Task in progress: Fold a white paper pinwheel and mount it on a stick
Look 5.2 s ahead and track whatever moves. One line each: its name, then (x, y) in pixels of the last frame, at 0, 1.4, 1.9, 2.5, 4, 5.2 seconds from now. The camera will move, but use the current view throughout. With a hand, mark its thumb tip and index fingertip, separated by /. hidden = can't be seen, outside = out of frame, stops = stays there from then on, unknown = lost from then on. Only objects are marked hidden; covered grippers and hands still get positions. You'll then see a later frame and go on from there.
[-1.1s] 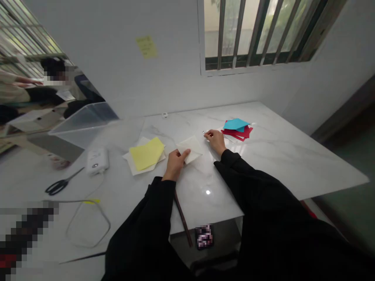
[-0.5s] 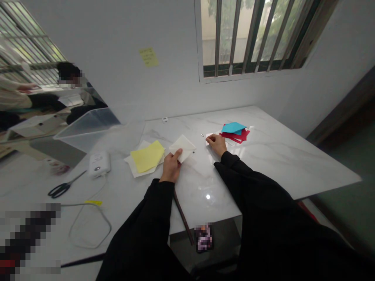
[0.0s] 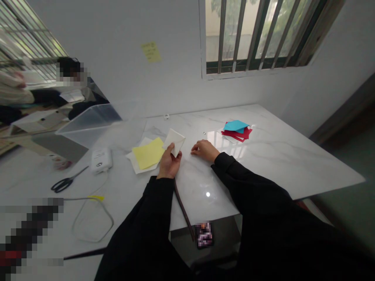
white folded paper: (175, 141) (175, 141) (188, 147) (191, 151) (192, 153) (194, 149)
small metal pin: (191, 153) (187, 155) (202, 146) (205, 146) hidden hidden
left hand: (175, 144)/(171, 143) (175, 143)/(172, 141) (188, 147)/(186, 147) (191, 151)/(191, 152) (197, 152)/(195, 152) (195, 151)/(195, 151)
right hand: (191, 152)/(192, 152) (190, 155)/(186, 157) (204, 149)/(202, 147) (206, 149)/(205, 146) (194, 153)/(199, 150) (193, 152)/(196, 141)

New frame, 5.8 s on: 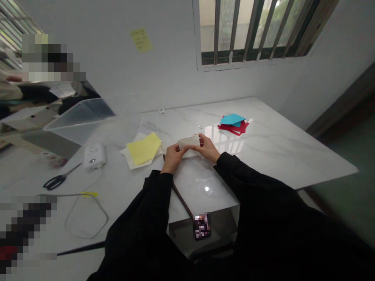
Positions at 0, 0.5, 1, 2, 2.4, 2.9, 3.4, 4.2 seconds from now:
white folded paper: (189, 144) (189, 144) (189, 144) (197, 139) (198, 138) (194, 146) (193, 149) (193, 153)
brown stick: (179, 195) (179, 195) (179, 195) (184, 194) (186, 196) (166, 184) stops
left hand: (192, 145)/(190, 145) (192, 145)/(189, 144) (193, 145)/(188, 144) (173, 164)/(171, 160) (177, 159)/(172, 154) (179, 149)/(176, 146) (183, 147)/(184, 143) (184, 158)/(186, 152)
right hand: (188, 147)/(192, 139) (188, 146)/(192, 141) (188, 146)/(189, 140) (196, 139)/(197, 137) (198, 140)/(198, 137) (195, 148)/(193, 145) (194, 152)/(191, 148) (191, 153)/(191, 154)

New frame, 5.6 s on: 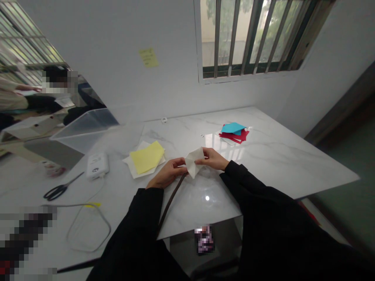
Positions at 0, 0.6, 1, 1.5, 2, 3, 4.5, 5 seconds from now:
white folded paper: (195, 162) (203, 149) (196, 140) (193, 137) (201, 144) (198, 141) stops
brown stick: (171, 198) (174, 193) (177, 183) (177, 180) stops
left hand: (190, 170)/(193, 163) (191, 169)/(193, 163) (186, 162)/(186, 155) (185, 160)/(184, 154) (188, 165)/(188, 158) (186, 162)/(185, 156) stops
right hand: (194, 163)/(193, 157) (204, 151)/(203, 142) (204, 146)/(207, 136) (199, 153)/(203, 161) (210, 150)/(207, 138) (208, 151)/(205, 152) (210, 152)/(207, 145) (211, 152)/(208, 145)

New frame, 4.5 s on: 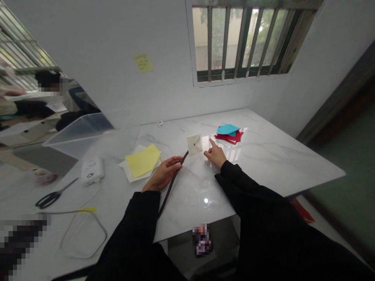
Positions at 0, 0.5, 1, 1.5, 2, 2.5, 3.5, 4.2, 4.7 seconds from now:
right hand: (206, 153)/(203, 147) (207, 154)/(204, 147) (201, 159)/(199, 163) (200, 157)/(199, 159) (209, 153)/(208, 137) (208, 153)/(203, 146) (206, 155)/(200, 152) (208, 154)/(203, 146) (206, 155)/(203, 159)

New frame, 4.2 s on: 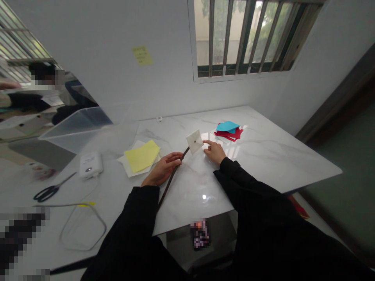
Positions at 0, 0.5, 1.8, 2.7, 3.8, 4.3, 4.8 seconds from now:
right hand: (207, 150)/(202, 143) (205, 152)/(202, 156) (206, 151)/(202, 151) (205, 151)/(202, 153) (207, 150)/(203, 146) (207, 151)/(204, 155) (206, 151)/(204, 153)

